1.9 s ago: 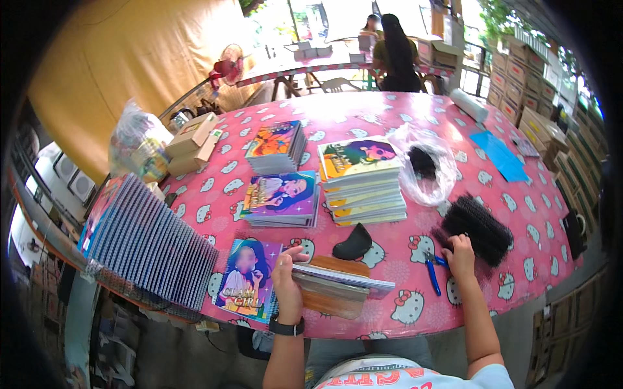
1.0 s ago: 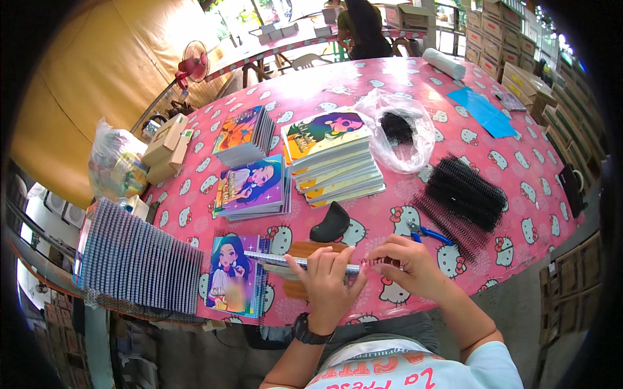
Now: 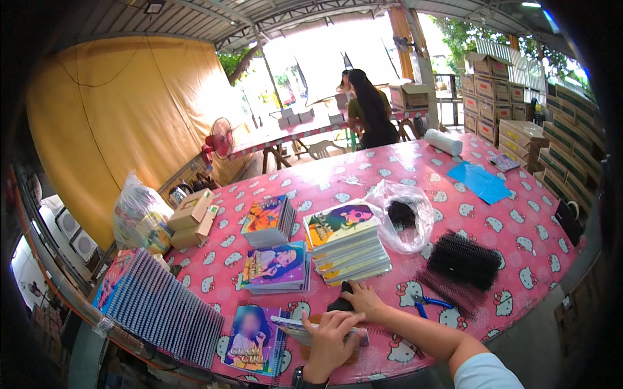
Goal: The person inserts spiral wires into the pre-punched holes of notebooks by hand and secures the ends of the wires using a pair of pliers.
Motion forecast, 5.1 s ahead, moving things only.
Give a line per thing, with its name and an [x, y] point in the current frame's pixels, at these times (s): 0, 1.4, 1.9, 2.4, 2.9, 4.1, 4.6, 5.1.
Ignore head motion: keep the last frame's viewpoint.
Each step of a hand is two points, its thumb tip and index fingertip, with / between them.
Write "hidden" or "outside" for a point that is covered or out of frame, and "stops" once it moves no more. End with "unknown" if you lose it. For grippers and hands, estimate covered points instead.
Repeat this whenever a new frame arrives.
purple Glam Girl notebook: [316, 330] hidden hidden hidden hidden hidden [251, 325] [248, 339]
black curved rubber pad: [342, 301] [350, 315] hidden hidden hidden [369, 321] stops
black spiral wire: [391, 336] [390, 334] [388, 334] [375, 336] hidden hidden [253, 322] [280, 343]
left hand: [364, 329]/[359, 325] [330, 334]/[314, 306] [295, 325]/[273, 305] [277, 323]/[278, 310] [278, 324]/[279, 313] [325, 335]/[318, 334] [186, 321]/[200, 320] [277, 309]/[272, 299]
right hand: [344, 315]/[341, 294] [358, 313]/[350, 317] [337, 322]/[338, 320] [316, 319]/[320, 321] [305, 314]/[312, 310] [326, 343]/[331, 329] [407, 279]/[409, 253] [408, 313]/[406, 304]

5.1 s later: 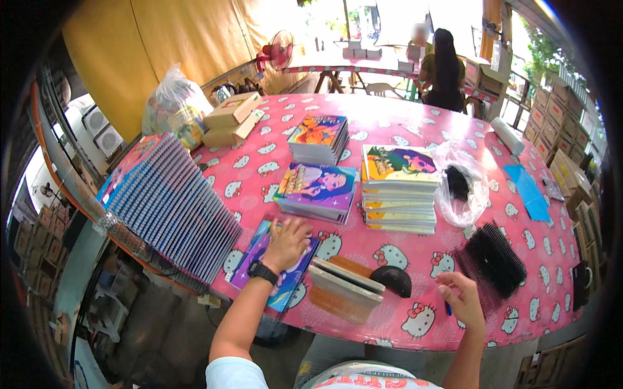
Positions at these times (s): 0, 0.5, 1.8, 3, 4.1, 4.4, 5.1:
purple Glam Girl notebook: [315, 186] [308, 188] [361, 280] [353, 275] [351, 278] [350, 278] [355, 273]
left hand: [306, 235]/[304, 223] [279, 186]/[270, 185] [324, 258]/[328, 242] [402, 302]/[397, 281] [370, 310]/[378, 298] [370, 313]/[378, 299] [384, 292]/[388, 281]
right hand: [439, 288]/[439, 278] [441, 299]/[443, 290] [371, 320]/[411, 275] [424, 304]/[416, 288] [413, 308]/[412, 296] stops

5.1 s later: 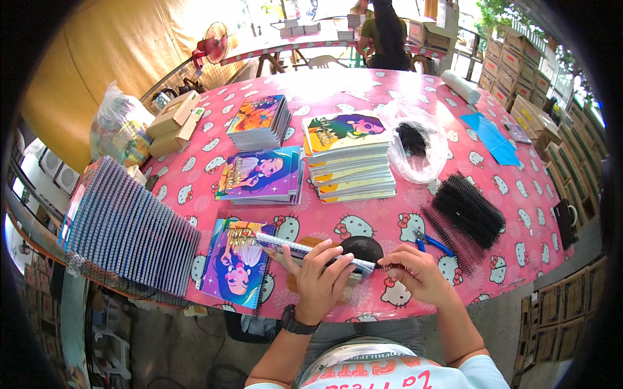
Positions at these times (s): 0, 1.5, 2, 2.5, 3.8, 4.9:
black curved rubber pad: [362, 249] [362, 249] [375, 252] [367, 258] [359, 241] [325, 260]
black spiral wire: [403, 269] [399, 276] hidden hidden [402, 288] [386, 286]
left hand: [352, 267]/[352, 256] [371, 275]/[370, 269] [363, 275]/[360, 273] [355, 279]/[349, 259] [347, 274]/[344, 265] [336, 274]/[322, 259]
right hand: [389, 275]/[382, 264] [370, 254]/[371, 234] [373, 264]/[376, 241] [375, 263]/[371, 248] [369, 248]/[377, 218] [364, 247]/[368, 243]

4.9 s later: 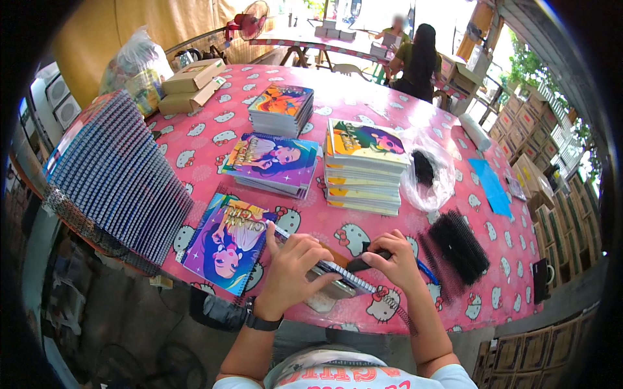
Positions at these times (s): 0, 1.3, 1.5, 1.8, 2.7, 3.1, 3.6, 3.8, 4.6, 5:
purple Glam Girl notebook: [321, 261] [320, 263] [324, 266] [334, 267] [340, 265] [343, 271] [344, 272] [376, 280] [374, 280] [223, 230]
black curved rubber pad: [366, 262] [359, 251] [357, 260] [368, 241] [340, 223] [331, 230] [340, 238] [373, 243] [372, 252] [371, 256]
black spiral wire: [384, 301] [349, 274] [352, 275] [358, 270] [368, 271] [359, 270] [356, 265] [386, 275] [370, 261] [254, 243]
left hand: [337, 279]/[328, 262] [313, 259]/[276, 212] [317, 256]/[282, 214] [321, 257]/[285, 219] [324, 256]/[291, 219] [323, 255]/[292, 219] [315, 249]/[297, 220] [342, 252]/[340, 231] [356, 263]/[353, 252] [183, 245]/[172, 238]
right hand: [369, 259]/[371, 256] [371, 264]/[363, 254] [369, 262]/[360, 252] [369, 258]/[367, 243] [346, 242]/[344, 226] [342, 240]/[336, 227] [356, 251]/[348, 233] [379, 263]/[378, 238] [379, 274]/[387, 251] [403, 255]/[409, 237]

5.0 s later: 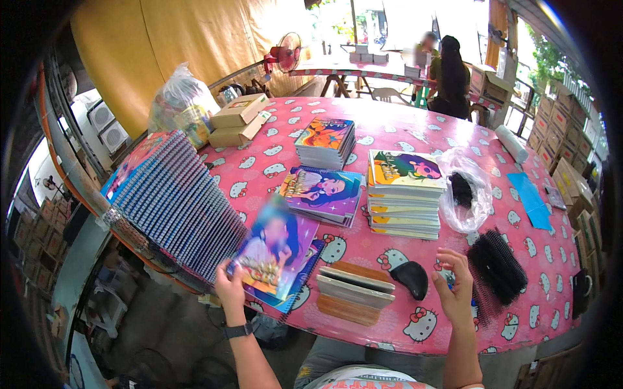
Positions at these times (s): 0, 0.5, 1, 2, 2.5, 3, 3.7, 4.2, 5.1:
purple Glam Girl notebook: [319, 190] [319, 190] [312, 190] [371, 266] [369, 286] [370, 283] [373, 284] [375, 285] [372, 281]
black spiral wire: hidden hidden hidden hidden hidden hidden [469, 293] [480, 286] [444, 311]
left hand: [236, 266]/[226, 260] [264, 266]/[244, 251] [279, 197]/[270, 195] [314, 270]/[307, 256] [339, 266]/[335, 249] [334, 253]/[335, 255] [335, 256]/[337, 251] [338, 257]/[333, 237] [408, 305]/[412, 301]
right hand: [436, 273]/[442, 256] [397, 307]/[398, 287] [406, 314]/[405, 306] [399, 301]/[402, 289] [388, 316]/[400, 281] [417, 305]/[422, 283] [460, 281]/[465, 278] [490, 270]/[495, 254] [429, 312]/[429, 300]

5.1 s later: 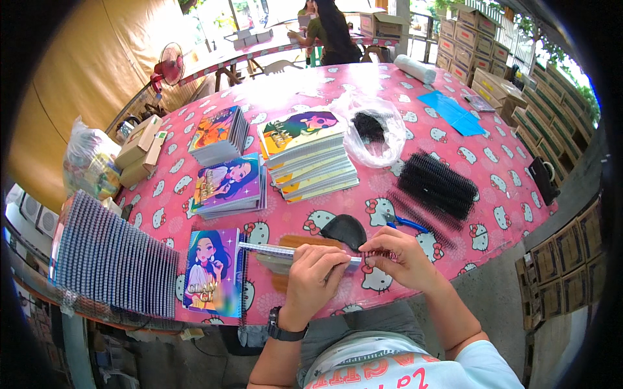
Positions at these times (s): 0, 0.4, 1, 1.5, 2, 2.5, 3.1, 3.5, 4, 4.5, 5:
purple Glam Girl notebook: [295, 255] [293, 255] [297, 257] [297, 255] [298, 256] [295, 255] [303, 255] [300, 255] [304, 256] [312, 254] [314, 253]
black curved rubber pad: [345, 230] [345, 230] [345, 230] [343, 232] [343, 230] [360, 236] [377, 240] [358, 230] [340, 230] [332, 233] [319, 237]
black spiral wire: [389, 255] [389, 260] [392, 264] [392, 268] [393, 269] [398, 271] [402, 261] [374, 257] [367, 259] [364, 254] [353, 259]
left hand: [345, 264]/[345, 259] [345, 265]/[345, 259] [357, 270]/[357, 255] [358, 267]/[355, 258] [358, 266]/[356, 255] [360, 264]/[353, 256] [335, 265]/[325, 257] [331, 264]/[318, 247] [305, 260]/[287, 245] [269, 247]/[259, 232] [264, 242]/[262, 232]
right hand: [373, 261]/[365, 250] [375, 262]/[366, 256] [373, 267]/[360, 245] [348, 241]/[339, 214] [349, 258]/[335, 227] [362, 259]/[357, 230] [400, 234]/[363, 241] [367, 242]/[357, 236] [349, 238]/[338, 233] [341, 237]/[326, 235] [326, 232]/[316, 232]

